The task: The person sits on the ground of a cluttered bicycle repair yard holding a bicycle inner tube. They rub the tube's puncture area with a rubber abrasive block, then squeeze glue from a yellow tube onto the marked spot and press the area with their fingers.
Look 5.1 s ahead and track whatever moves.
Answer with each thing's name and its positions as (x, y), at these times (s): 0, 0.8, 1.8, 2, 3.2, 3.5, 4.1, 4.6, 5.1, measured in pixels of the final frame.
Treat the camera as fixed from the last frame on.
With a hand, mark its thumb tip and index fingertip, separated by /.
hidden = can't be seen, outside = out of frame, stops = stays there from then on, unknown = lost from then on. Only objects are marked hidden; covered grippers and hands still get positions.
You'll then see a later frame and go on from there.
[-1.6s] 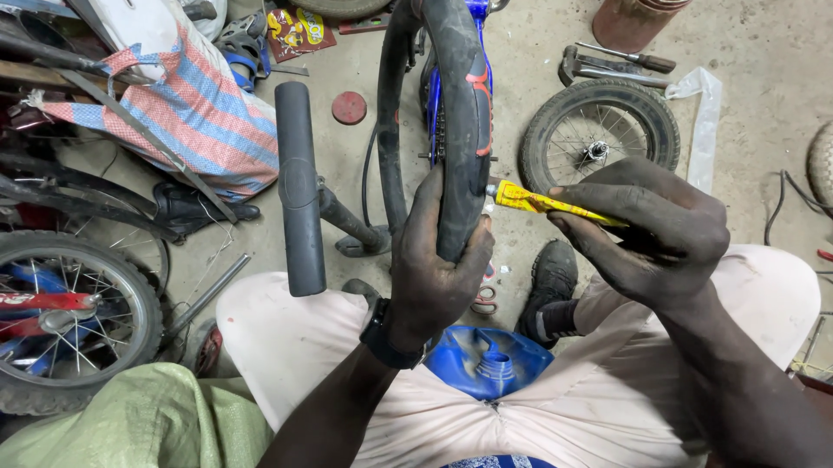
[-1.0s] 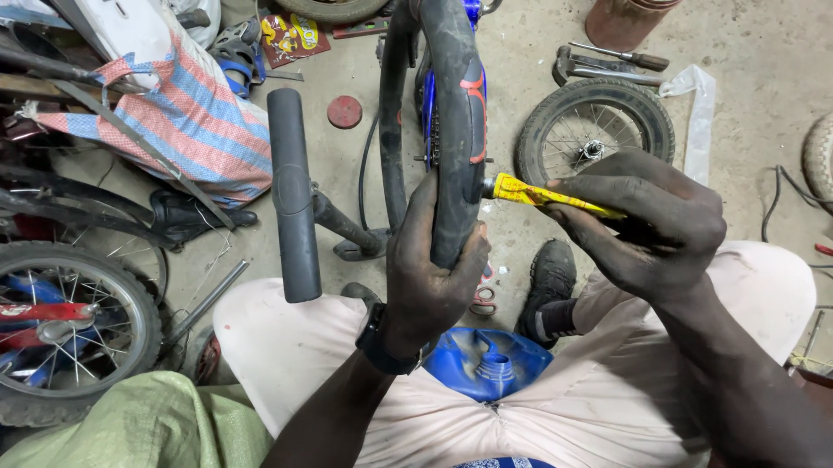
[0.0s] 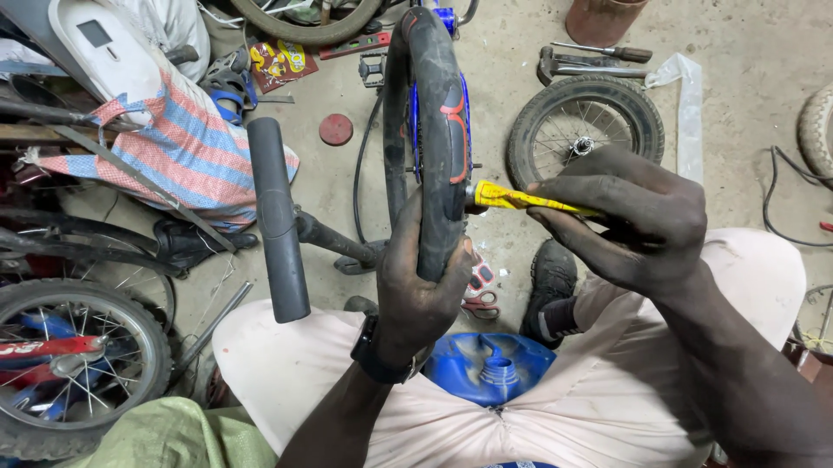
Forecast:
black bicycle inner tube with red-edged patches: (442, 153) (409, 166) (392, 177) (392, 177) (404, 159) (408, 161) (403, 158) (414, 154) (430, 167)
yellow glue tube: (527, 200) (554, 162) (479, 266) (480, 266) (471, 270) (469, 279) (493, 270) (504, 258) (525, 258)
left hand: (464, 251)/(441, 184) (428, 246)/(425, 177) (415, 249)/(411, 185) (419, 249)/(416, 190) (431, 244)/(419, 181) (428, 245)/(424, 187) (430, 240)/(424, 189) (429, 244)/(427, 194) (445, 261)/(439, 191)
right hand: (541, 214)/(540, 186) (538, 209)/(522, 156) (451, 250)/(420, 201) (450, 252)/(414, 213) (461, 275)/(412, 211) (462, 289)/(413, 222) (464, 251)/(432, 211) (467, 236)/(442, 205) (490, 245)/(466, 203)

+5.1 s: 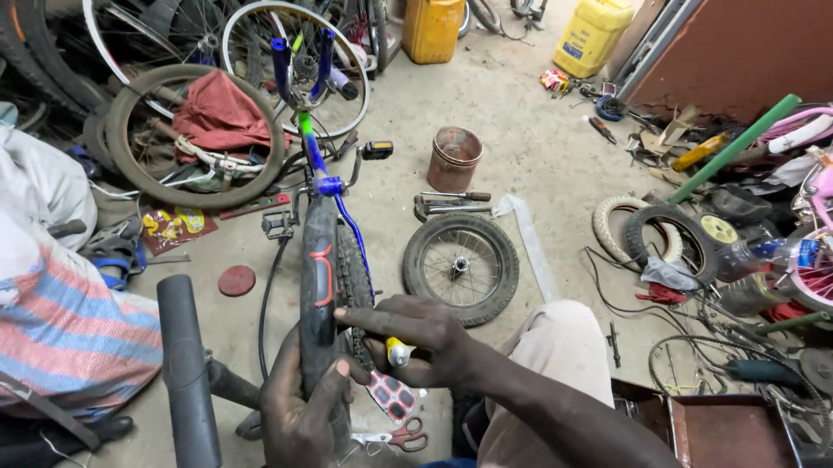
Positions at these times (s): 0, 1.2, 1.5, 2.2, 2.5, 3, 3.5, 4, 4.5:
black bicycle inner tube with red-edged patches: (318, 296) (310, 306) (330, 306) (337, 305) (337, 307) (328, 303) (325, 304) (328, 305) (340, 301)
yellow glue tube: (397, 350) (421, 272) (408, 295) (394, 315) (394, 321) (397, 302) (404, 291) (413, 279) (404, 332)
left hand: (340, 370)/(328, 313) (342, 373)/(323, 318) (357, 372)/(320, 328) (365, 372)/(328, 327) (365, 372)/(326, 329) (359, 366)/(320, 323) (357, 365)/(325, 319) (356, 364)/(342, 315) (363, 359)/(340, 313)
right hand: (371, 346)/(345, 317) (424, 277)/(430, 262) (409, 297)/(414, 285) (389, 318)/(391, 304) (392, 329)/(389, 313) (402, 308)/(399, 283) (408, 310)/(401, 285) (412, 311)/(402, 292) (379, 331)/(352, 306)

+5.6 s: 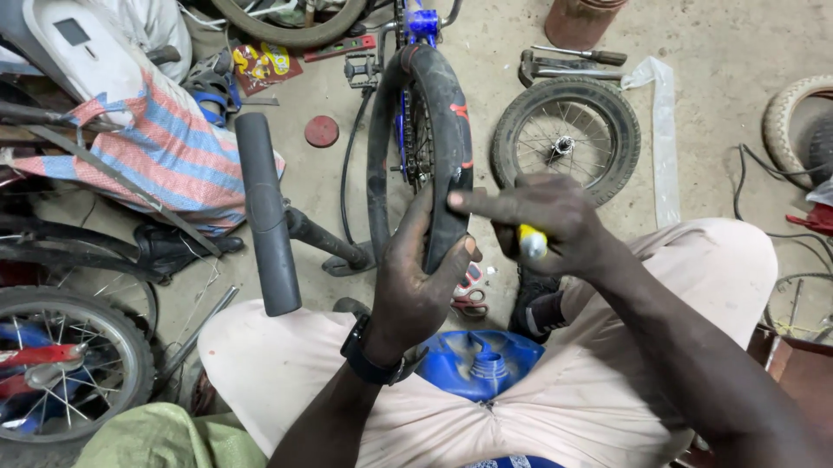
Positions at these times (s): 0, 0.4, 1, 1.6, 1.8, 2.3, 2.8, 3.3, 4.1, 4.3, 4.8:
black bicycle inner tube with red-edged patches: (450, 162) (451, 164) (438, 170) (434, 171) (433, 170) (428, 174) (429, 176) (436, 169) (448, 169) (461, 172) (458, 174)
yellow glue tube: (531, 241) (541, 248) (530, 251) (523, 259) (530, 227) (519, 267) (526, 223) (525, 235) (546, 238) (540, 266) (539, 255)
left hand: (468, 242)/(451, 177) (458, 243)/(453, 180) (445, 239)/(444, 177) (440, 239)/(447, 174) (438, 244)/(445, 182) (431, 243)/(442, 180) (437, 241)/(443, 174) (448, 245)/(449, 181) (452, 258)/(443, 191) (460, 258)/(458, 198) (459, 261)/(459, 195)
right hand: (502, 221)/(463, 196) (511, 230)/(469, 200) (503, 241)/(459, 212) (494, 240)/(451, 206) (490, 216)/(450, 177) (488, 246)/(444, 218) (489, 210)/(451, 175) (490, 220)/(446, 187) (513, 226)/(479, 200) (502, 252)/(469, 223) (504, 244)/(471, 214)

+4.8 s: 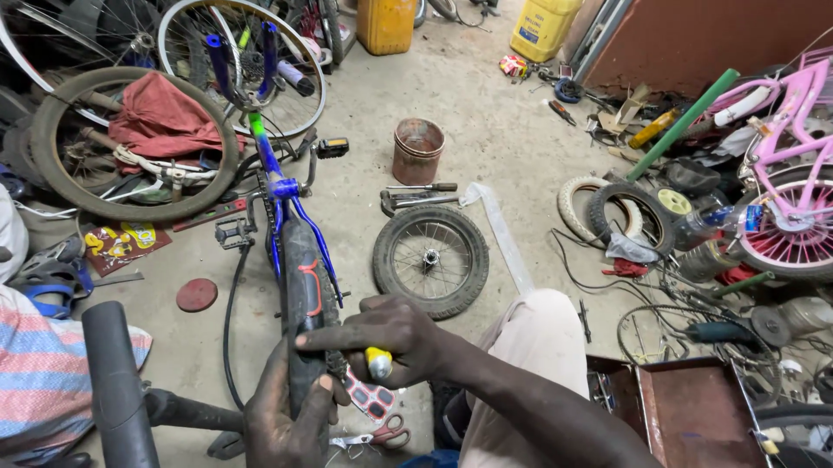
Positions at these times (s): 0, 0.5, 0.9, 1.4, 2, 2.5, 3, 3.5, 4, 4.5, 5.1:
black bicycle inner tube with red-edged patches: (303, 312) (288, 326) (257, 331) (261, 326) (244, 328) (238, 332) (250, 317) (266, 316) (278, 311) (288, 305) (297, 310)
yellow glue tube: (377, 360) (379, 370) (376, 339) (320, 342) (308, 360) (285, 347) (291, 342) (300, 345) (315, 352) (320, 353) hidden
small white glue cap: hidden hidden hidden hidden hidden hidden (342, 306) (326, 286) (323, 324) hidden hidden
left hand: (321, 388)/(310, 329) (309, 387)/(309, 333) (316, 377)/(287, 328) (335, 365)/(279, 332) (315, 357)/(268, 332) (308, 352)/(267, 331) (309, 357)/(269, 324) (315, 356)/(279, 324) (325, 362)/(285, 322) (331, 366)/(287, 324) (336, 370)/(297, 325)
right hand: (350, 360)/(311, 345) (346, 375)/(313, 357) (343, 354)/(322, 352) (324, 379)/(293, 346) (339, 380)/(317, 357) (327, 376)/(312, 350) (353, 308)/(339, 299) (335, 288)/(315, 267) (336, 325)/(325, 318) (350, 336)/(335, 333) (361, 343)/(342, 334)

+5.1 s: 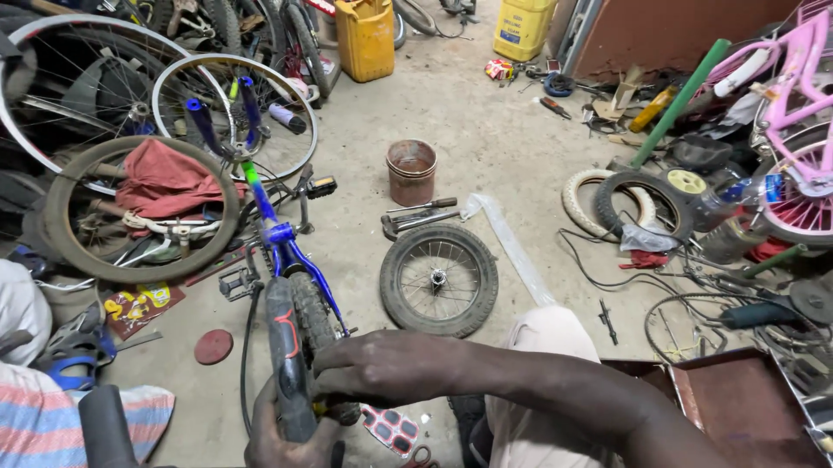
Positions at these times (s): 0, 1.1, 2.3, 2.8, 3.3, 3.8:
black bicycle inner tube with red-edged patches: (288, 361) (292, 362) (226, 403) (218, 403) (227, 423) (246, 436)
yellow glue tube: hidden hidden (348, 368) (630, 365) (457, 282) hidden
left hand: (334, 419)/(290, 377) (334, 429)/(294, 378) (286, 447)/(235, 400) (275, 440)/(218, 407) (276, 414)/(223, 401) (276, 412)/(236, 418)
right hand: (342, 397)/(321, 392) (348, 419)/(326, 423) (328, 314)/(323, 334) (580, 330)/(580, 333) (470, 289)/(471, 292) (399, 402)/(400, 403)

